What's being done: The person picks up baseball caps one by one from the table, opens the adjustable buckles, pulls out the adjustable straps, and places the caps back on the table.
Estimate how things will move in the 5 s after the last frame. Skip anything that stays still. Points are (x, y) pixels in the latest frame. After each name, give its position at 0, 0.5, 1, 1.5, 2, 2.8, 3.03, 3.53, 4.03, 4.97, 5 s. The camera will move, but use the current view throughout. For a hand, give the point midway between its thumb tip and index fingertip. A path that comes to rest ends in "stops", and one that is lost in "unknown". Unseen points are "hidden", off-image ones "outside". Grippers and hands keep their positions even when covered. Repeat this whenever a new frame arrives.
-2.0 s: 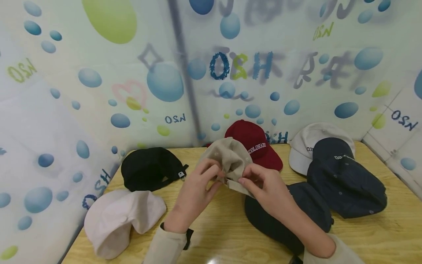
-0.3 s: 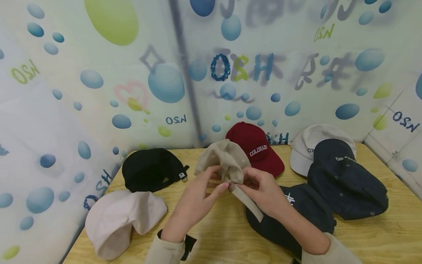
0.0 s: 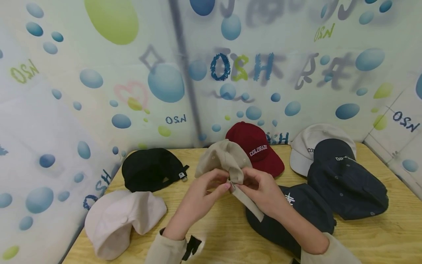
beige baseball cap: (224, 160) (222, 161) (219, 165) (219, 175) (221, 183) (207, 165) (203, 154) (206, 163) (208, 171) (200, 169) (200, 169)
dark cap with white graffiti logo: (293, 216) (293, 216) (293, 216) (293, 216) (293, 216) (293, 216) (293, 216) (293, 216) (288, 219) (265, 212) (264, 211)
left hand: (228, 182) (219, 183) (200, 175) (197, 163) (210, 168) (197, 141) (190, 131) (193, 144) (199, 157) (208, 170) (209, 171)
right hand: (231, 183) (232, 185) (234, 190) (233, 194) (233, 200) (259, 191) (273, 188) (284, 190) (305, 202) (283, 201) (282, 199)

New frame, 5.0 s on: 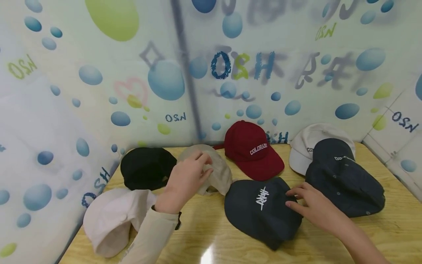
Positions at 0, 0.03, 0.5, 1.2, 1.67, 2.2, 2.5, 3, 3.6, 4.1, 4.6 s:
dark cap with white graffiti logo: (266, 211) (264, 210) (261, 208) (257, 205) (257, 189) (256, 185) (263, 189) (269, 196) (269, 198) stops
left hand: (208, 169) (209, 170) (229, 188) (270, 218) (252, 184) (250, 180) (253, 188) (263, 198) (259, 206) (252, 209) (248, 211)

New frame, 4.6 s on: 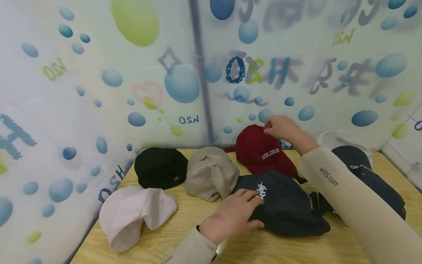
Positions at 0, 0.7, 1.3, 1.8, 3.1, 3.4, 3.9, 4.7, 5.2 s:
dark cap with white graffiti logo: (282, 203) (282, 203) (283, 212) (283, 213) (284, 216) stops
red Colorado baseball cap: (264, 151) (258, 151) (261, 155) (263, 152) (266, 145) (262, 149) (259, 172) (271, 168) (267, 154)
left hand: (259, 214) (260, 224) (264, 231) (267, 227) (239, 170) (228, 149) (223, 149) (244, 166) (240, 161)
right hand: (261, 130) (246, 130) (251, 130) (255, 123) (272, 108) (271, 114) (266, 137) (279, 142) (268, 179)

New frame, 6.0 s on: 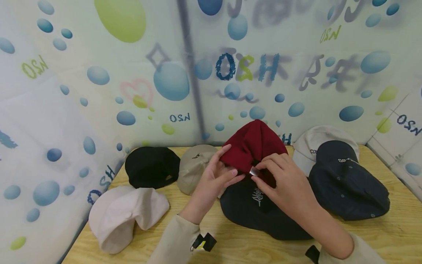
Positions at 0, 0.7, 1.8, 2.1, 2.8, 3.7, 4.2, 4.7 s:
left hand: (230, 157) (244, 172) (242, 171) (242, 173) (242, 168) (227, 164) (237, 169) (239, 170)

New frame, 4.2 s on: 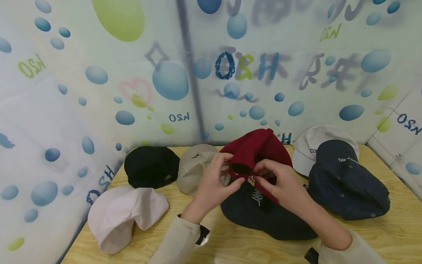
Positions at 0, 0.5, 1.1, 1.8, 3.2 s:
red Colorado baseball cap: (256, 152) (257, 152) (255, 154) (251, 151) (223, 178)
left hand: (237, 169) (239, 170) (226, 166) (212, 155) (160, 142)
right hand: (250, 177) (248, 178) (249, 182) (254, 175) (274, 166)

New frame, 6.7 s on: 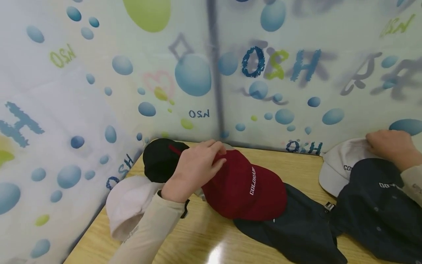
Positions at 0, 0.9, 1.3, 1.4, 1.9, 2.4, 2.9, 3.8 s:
white Colorado baseball cap: (345, 160) (354, 160) (364, 146) (359, 139) (340, 154) (310, 165) (307, 227) (284, 205)
left hand: (221, 157) (224, 160) (230, 163) (232, 165) (242, 168) (258, 154) (274, 170) (265, 167)
right hand: (368, 146) (380, 140) (391, 115) (394, 109) (369, 109) (328, 131) (303, 169) (287, 211)

